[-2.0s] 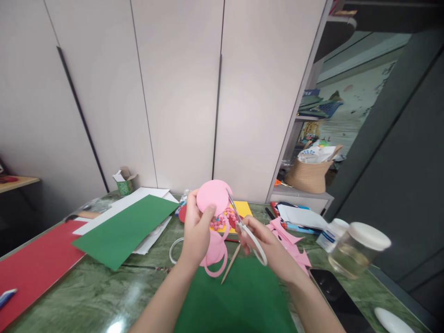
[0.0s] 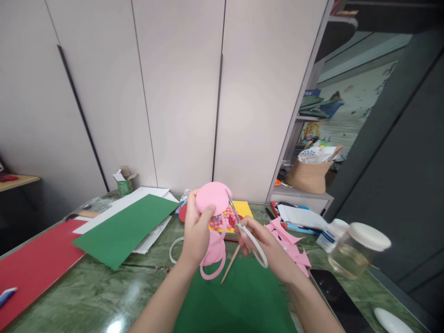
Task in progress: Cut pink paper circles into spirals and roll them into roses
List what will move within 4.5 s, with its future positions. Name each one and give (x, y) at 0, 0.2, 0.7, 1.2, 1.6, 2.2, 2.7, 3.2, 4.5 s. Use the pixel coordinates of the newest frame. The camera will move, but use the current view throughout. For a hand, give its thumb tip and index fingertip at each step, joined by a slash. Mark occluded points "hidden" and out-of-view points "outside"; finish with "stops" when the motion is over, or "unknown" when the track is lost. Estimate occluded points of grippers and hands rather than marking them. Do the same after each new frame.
pink paper circle with spiral strip: (212, 198) (213, 198) (210, 197) (211, 198) (212, 198) (209, 196) (212, 198) (212, 195) (224, 194)
white-handled scissors: (243, 228) (243, 227) (242, 227) (242, 227) (243, 227) (240, 227) (243, 227) (242, 226) (252, 222)
left hand: (212, 204)/(209, 194) (212, 203)/(209, 194) (209, 201)/(206, 193) (209, 204)/(207, 194) (209, 204)/(207, 194) (210, 201)/(206, 192) (213, 202)/(209, 193) (211, 200)/(206, 192) (223, 199)/(224, 189)
right hand: (239, 233)/(242, 238) (240, 232)/(244, 237) (240, 232)/(242, 239) (239, 233)/(242, 239) (239, 234)/(242, 239) (238, 234)/(242, 241) (239, 233)/(243, 239) (238, 234)/(244, 239) (247, 226)/(253, 235)

